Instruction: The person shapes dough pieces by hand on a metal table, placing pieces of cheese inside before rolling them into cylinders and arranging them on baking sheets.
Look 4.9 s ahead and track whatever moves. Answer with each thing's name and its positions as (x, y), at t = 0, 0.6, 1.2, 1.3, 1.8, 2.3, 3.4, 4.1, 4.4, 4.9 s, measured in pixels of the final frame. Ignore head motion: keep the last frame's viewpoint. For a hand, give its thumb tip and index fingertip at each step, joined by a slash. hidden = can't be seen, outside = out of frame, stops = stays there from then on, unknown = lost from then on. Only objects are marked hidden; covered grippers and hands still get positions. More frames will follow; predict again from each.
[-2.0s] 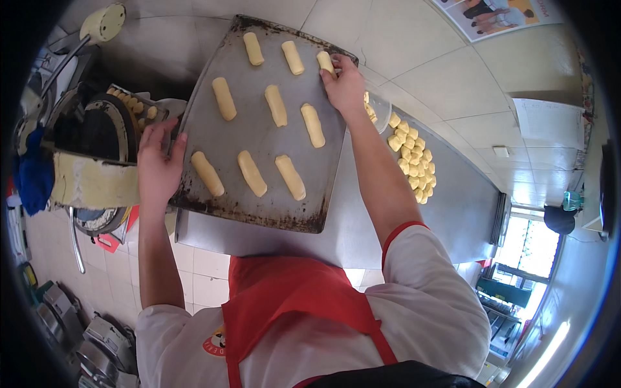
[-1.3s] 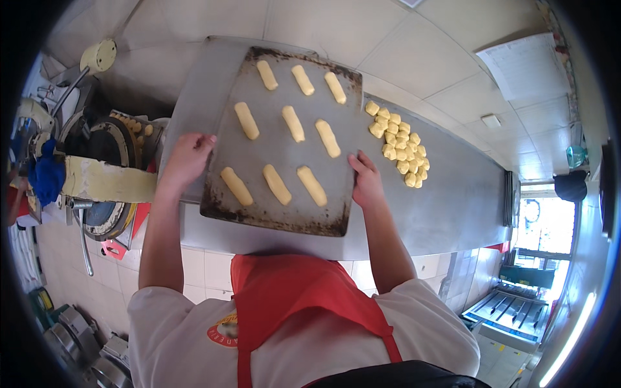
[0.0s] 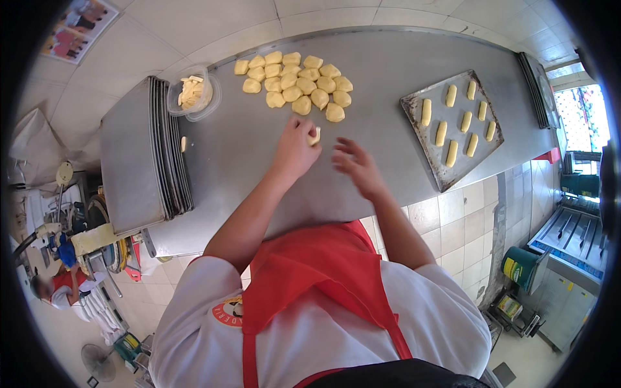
yellow dough piece: (313, 137) (242, 203) (247, 180) (254, 176) (261, 181) (255, 191) (256, 186) (260, 190) (261, 190) (254, 190)
left hand: (314, 147)/(312, 133) (221, 196)/(240, 206) (245, 199)/(239, 182) (261, 203)/(258, 184) (252, 220)/(254, 201) (188, 95)/(184, 93) (253, 185)/(251, 172) (258, 188)/(258, 172) (260, 190)/(260, 176) (257, 188)/(252, 172)
right hand: (338, 155)/(337, 141) (233, 189)/(242, 190) (270, 203)/(265, 191) (274, 192)/(266, 177) (288, 209)/(274, 190) (323, 173)/(315, 163) (263, 179)/(259, 167) (272, 188)/(265, 174) (271, 189)/(264, 174) (265, 189)/(259, 176)

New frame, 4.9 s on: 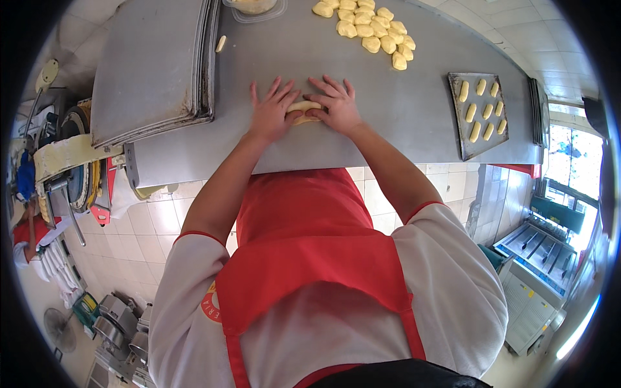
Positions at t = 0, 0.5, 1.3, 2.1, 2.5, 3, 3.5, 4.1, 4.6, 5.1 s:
yellow dough piece: (305, 110) (307, 118) (306, 118) (307, 125) (267, 118) (106, 110) stops
yellow dough piece: (323, 10) (323, 10) (323, 10) (323, 10) hidden hidden hidden (321, 8) (323, 86) (316, 98)
left hand: (300, 111)/(299, 93) (301, 121)/(302, 102) (301, 122)/(300, 104) (293, 135)/(284, 117) (258, 127)/(258, 91) (76, 235)/(70, 205) (99, 199)/(100, 161) (313, 66)/(311, 48) (318, 68)/(315, 92) (278, 99)/(279, 97)
right hand: (309, 115)/(306, 100) (311, 125)/(307, 105) (307, 128)/(305, 101) (320, 132)/(327, 118) (280, 124)/(267, 101) (124, 117)/(115, 99) (173, 87)/(161, 71) (325, 17)/(319, 13) (331, 70)/(322, 84) (367, 86)/(377, 69)

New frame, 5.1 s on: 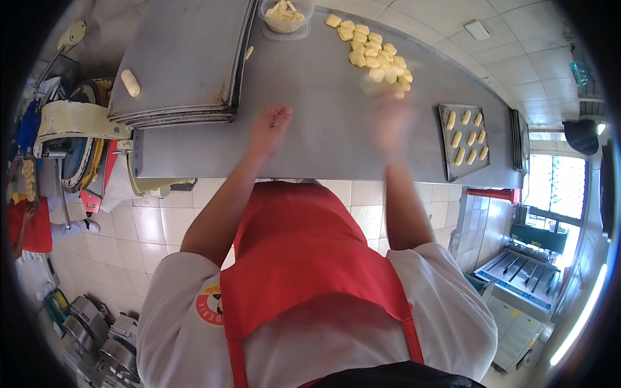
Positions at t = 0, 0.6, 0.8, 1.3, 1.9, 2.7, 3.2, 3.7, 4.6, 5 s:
yellow dough piece: (326, 111) (316, 123) (317, 124) (320, 120) (320, 120) (316, 131) (314, 137) (312, 136) (314, 139) (312, 145)
pale cheese stick: hidden hidden hidden (273, 29) (317, 95) hidden hidden hidden hidden hidden
left hand: (289, 112)/(288, 111) (302, 167)/(309, 143) (308, 149)/(305, 134) (266, 29)/(275, 26) (314, 92)/(313, 86) (310, 128)/(313, 115) (306, 139)/(308, 124) (305, 141)/(305, 123) (308, 145)/(309, 124) (304, 153)/(307, 133)
right hand: (372, 103)/(381, 89) (327, 172)/(323, 146) (333, 162)/(326, 138) (377, 134)/(373, 120) (327, 96)/(325, 88) (318, 129)/(321, 114) (316, 142)/(316, 126) (315, 145)/(316, 127) (313, 150)/(315, 125) (311, 156)/(313, 130)

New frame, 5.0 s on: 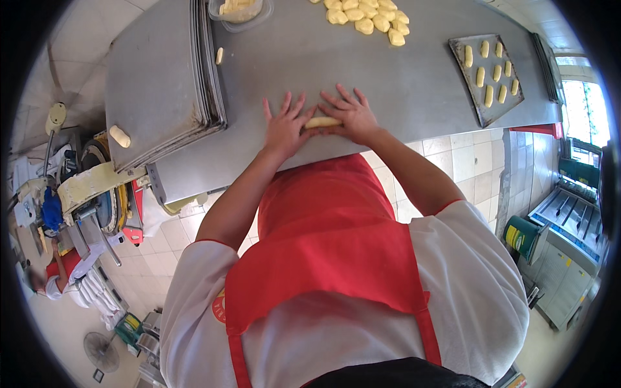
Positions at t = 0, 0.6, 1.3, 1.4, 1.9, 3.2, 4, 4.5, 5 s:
yellow dough piece: (322, 122) (325, 125) (132, 105) (109, 109) (139, 119) stops
yellow dough piece: (364, 26) (364, 26) hidden hidden hidden (334, 85) (321, 84) (321, 95) (321, 95)
left hand: (316, 132)/(314, 110) (313, 135)/(300, 118) (128, 171)/(66, 151) (106, 192)/(52, 179) (137, 212)/(126, 191) (325, 62)/(331, 84) (325, 125)/(325, 102) (293, 58)/(287, 53) (247, 18)/(246, 13)
right hand: (324, 134)/(320, 106) (337, 127)/(346, 116) (176, 110)/(147, 88) (149, 113)/(121, 91) (166, 123)/(153, 111) (340, 58)/(327, 72) (338, 123)/(333, 98) (363, 104)/(355, 88) (392, 101)/(382, 86)

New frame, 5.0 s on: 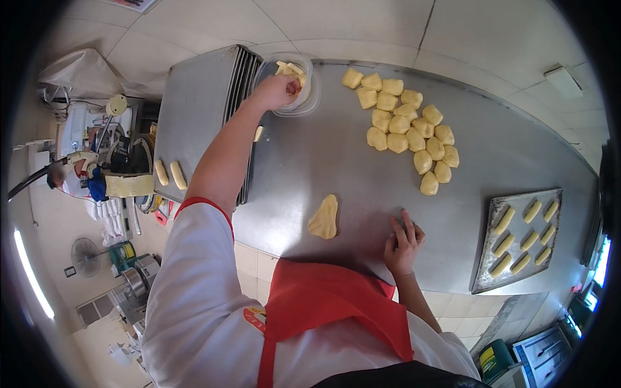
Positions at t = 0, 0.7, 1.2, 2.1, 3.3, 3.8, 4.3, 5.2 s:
yellow dough piece: (324, 218) (324, 218) (324, 218) (324, 218) (322, 224) (322, 226) (324, 231) (321, 238)
pale cheese stick: (293, 87) (329, 199) (345, 195) (373, 187) hidden hidden hidden hidden
left hand: (296, 97)/(299, 88) (324, 201)/(330, 187) (294, 141)/(293, 133) (309, 147)/(311, 140) (326, 209)/(329, 196) (326, 216)/(332, 200) (324, 219)/(331, 205) (322, 227)/(329, 208)
right hand: (396, 238)/(394, 221) (335, 197)/(341, 182) (345, 197)/(347, 190) (368, 194)/(369, 185) (336, 217)/(338, 201) (336, 218)/(337, 203) (333, 224)/(336, 209) (329, 232)/(336, 212)

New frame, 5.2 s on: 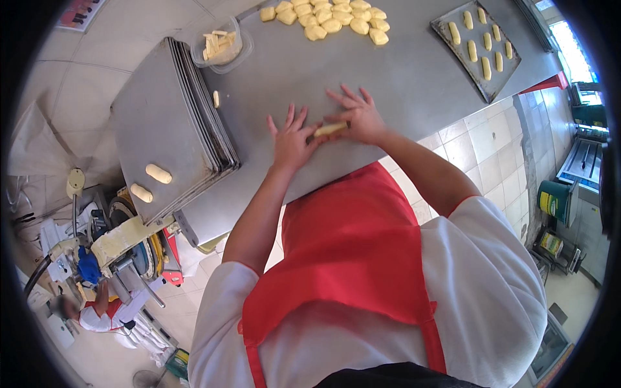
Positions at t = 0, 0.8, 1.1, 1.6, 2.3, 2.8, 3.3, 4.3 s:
yellow dough piece: (330, 129) (332, 134) (334, 136) (334, 138) (187, 176) (152, 176) (155, 183) (155, 183)
left hand: (324, 140)/(317, 119) (334, 135)/(329, 117) (337, 138)/(332, 123) (333, 145)/(321, 129) (204, 172)/(160, 138) (158, 271)/(147, 254) (174, 245)/(158, 223) (212, 275)/(202, 245)
right hand: (333, 137)/(325, 116) (340, 134)/(333, 109) (344, 135)/(336, 114) (353, 137)/(356, 121) (244, 142)/(220, 121) (186, 159)/(175, 137) (238, 98)/(243, 73) (310, 138)/(310, 115)

